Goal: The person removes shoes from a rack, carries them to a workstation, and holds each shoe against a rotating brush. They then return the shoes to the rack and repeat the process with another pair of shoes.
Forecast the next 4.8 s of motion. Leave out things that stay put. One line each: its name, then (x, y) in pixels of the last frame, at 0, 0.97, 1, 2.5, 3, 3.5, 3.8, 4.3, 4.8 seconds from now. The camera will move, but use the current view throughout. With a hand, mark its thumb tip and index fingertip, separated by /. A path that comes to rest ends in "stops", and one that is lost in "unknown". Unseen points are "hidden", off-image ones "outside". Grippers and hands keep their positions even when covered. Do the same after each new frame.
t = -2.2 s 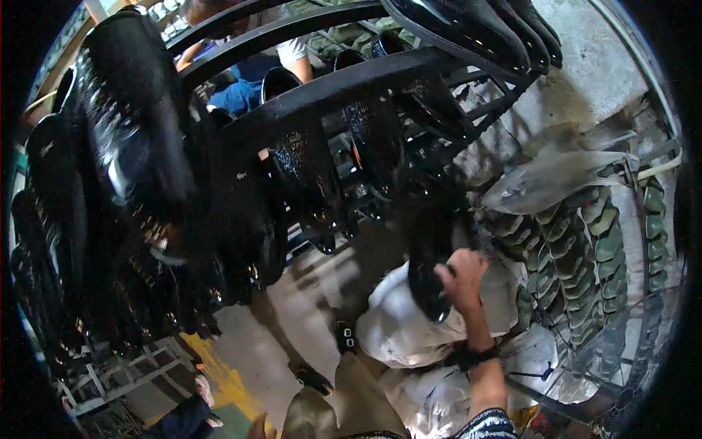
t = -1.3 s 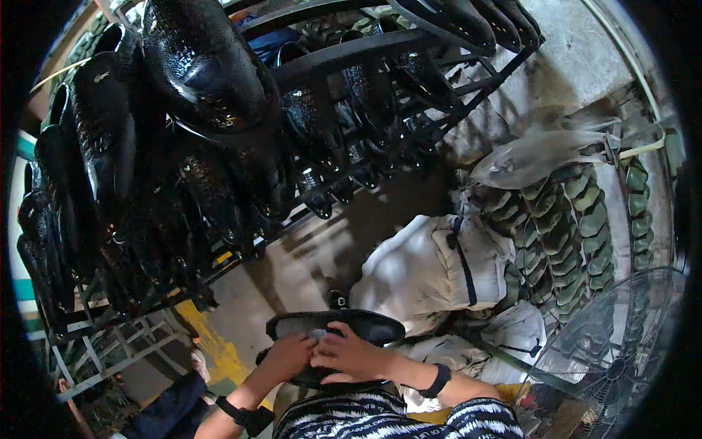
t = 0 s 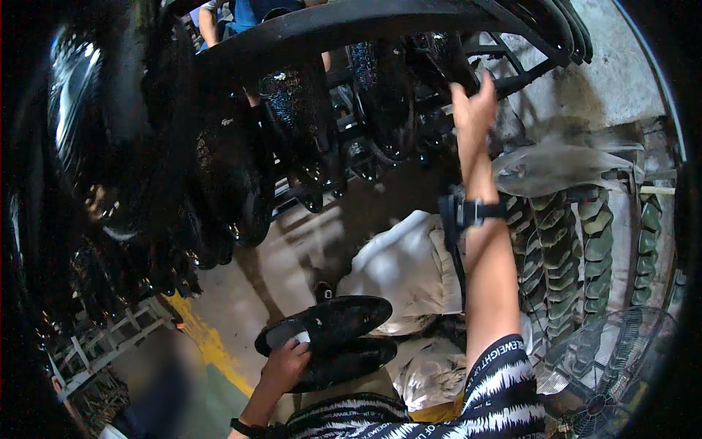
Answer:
glossy black loafer: (327, 324) (312, 421) (312, 425) outside outside outside outside outside outside
glossy black loafer: (340, 363) outside outside outside outside outside stops
left hand: (304, 363)/(307, 357) outside outside outside outside outside stops
right hand: (454, 80)/(483, 72) outside/(377, 430) outside/(375, 434) outside outside outside outside outside outside

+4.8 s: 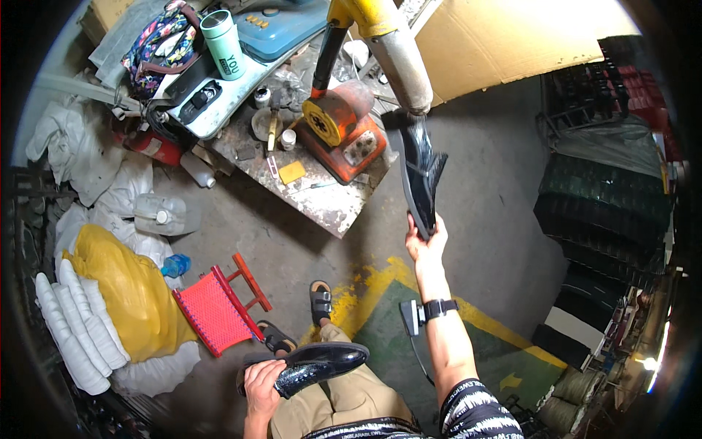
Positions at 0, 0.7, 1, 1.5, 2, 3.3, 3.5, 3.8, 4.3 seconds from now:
glossy black loafer: (419, 170) (323, 278) (350, 256) (439, 165) (442, 145) (296, 318) (245, 303) (254, 329) (306, 342)
glossy black loafer: (307, 367) (320, 369) (324, 371) (325, 369) (325, 366) (353, 358) (381, 304) (413, 210) (404, 149)
left hand: (278, 378)/(283, 366) (296, 380)/(305, 365) (293, 384)/(303, 371) (298, 382)/(307, 369) (298, 378)/(308, 365) (269, 337)/(276, 322) (226, 338)/(221, 323) (241, 352)/(239, 341) (300, 362)/(301, 353)
right hand: (436, 213)/(424, 209) (396, 298)/(386, 259) (412, 285)/(408, 253) (450, 206)/(465, 195) (452, 184)/(464, 174) (405, 356)/(393, 324) (438, 315)/(432, 288) (457, 244)/(447, 231) (446, 182)/(439, 180)

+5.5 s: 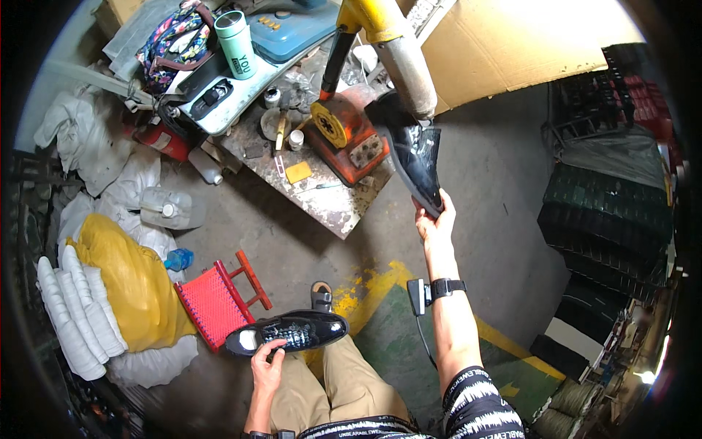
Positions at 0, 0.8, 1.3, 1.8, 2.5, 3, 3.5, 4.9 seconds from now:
glossy black loafer: (288, 333) (217, 357) (211, 432) outside outside outside (107, 434) (73, 389)
glossy black loafer: (408, 151) (290, 315) (255, 426) outside outside outside outside hidden
left hand: (281, 351)/(283, 343) (220, 377)/(214, 367) outside/(216, 433) outside outside outside outside outside
right hand: (442, 189)/(431, 187) (367, 317)/(350, 265) (259, 419)/(236, 401) outside outside outside (104, 433)/(103, 431) (75, 392)/(68, 384)

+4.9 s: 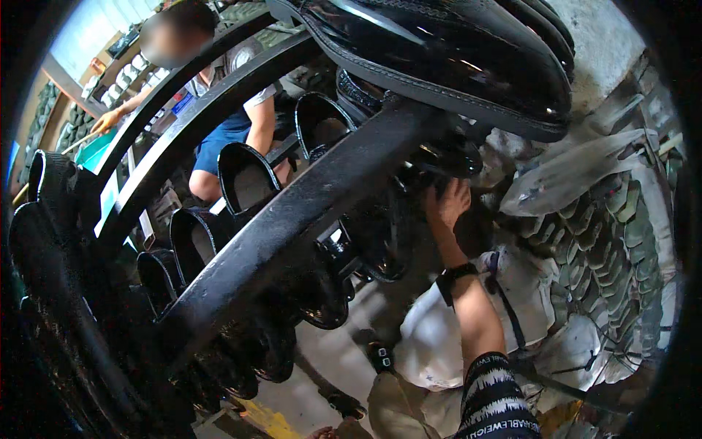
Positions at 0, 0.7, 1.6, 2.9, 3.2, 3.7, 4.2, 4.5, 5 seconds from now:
glossy black loafer: (433, 179) (443, 201) hidden hidden hidden hidden hidden hidden hidden
glossy black loafer: (441, 143) (441, 143) (441, 143) (490, 405) outside outside outside outside outside
left hand: (324, 434)/(329, 429) (327, 429)/(331, 425) (321, 436)/(324, 429) outside/(301, 431) outside outside outside outside outside
right hand: (424, 184)/(451, 171) (454, 197)/(469, 203) (440, 308)/(441, 298) (554, 400)/(548, 387) outside outside unknown

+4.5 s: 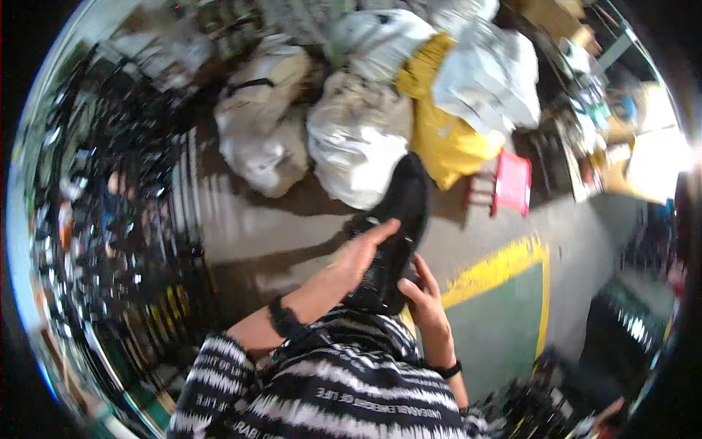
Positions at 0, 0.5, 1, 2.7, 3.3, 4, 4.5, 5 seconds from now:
glossy black loafer: (393, 233) (450, 198) (512, 233) (561, 207) (567, 185) (602, 195) (600, 207) (603, 211)
small wooden-handled brush: hidden hidden hidden (588, 153) (581, 151) (615, 234) (611, 247) (616, 223)
left hand: (389, 219)/(403, 235) (457, 178)/(464, 192) (528, 211)/(530, 215) (565, 190)/(564, 193) (574, 171)/(572, 173) (604, 180)/(608, 187) (605, 199)/(599, 192) (603, 203)/(602, 198)
right hand: (401, 283)/(408, 254) (489, 241)/(477, 235) (536, 297)/(528, 294) (579, 150)/(579, 153) (584, 154)/(580, 158) (615, 242)/(611, 237) (612, 254)/(608, 250) (616, 228)/(612, 226)

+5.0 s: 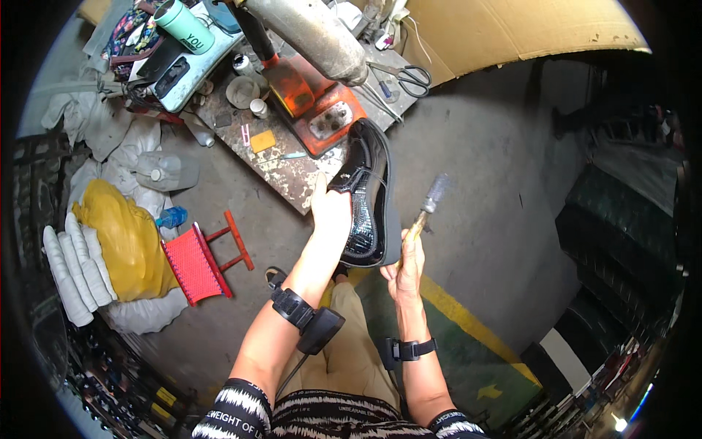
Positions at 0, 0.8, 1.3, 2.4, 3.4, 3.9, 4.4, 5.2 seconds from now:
glossy black loafer: (369, 195) (383, 118) (379, 116) (365, 135) (208, 367) (209, 383) (202, 376) (179, 369)
small wooden-handled brush: (426, 211) (435, 130) (435, 128) (425, 140) (237, 354) (205, 370) (193, 380) (166, 351)
left hand: (339, 187)/(335, 172) (284, 256)/(299, 246) (292, 251)/(305, 242) (293, 255)/(304, 246) (192, 372)/(201, 355) (202, 387)/(202, 380) (193, 384)/(196, 369) (167, 370)/(173, 357)
right hand: (416, 238)/(403, 235) (404, 143)/(404, 149) (405, 141)/(404, 150) (388, 166)/(395, 159) (275, 380)/(249, 355) (236, 384)/(209, 374) (216, 393)/(193, 381) (196, 378)/(173, 362)

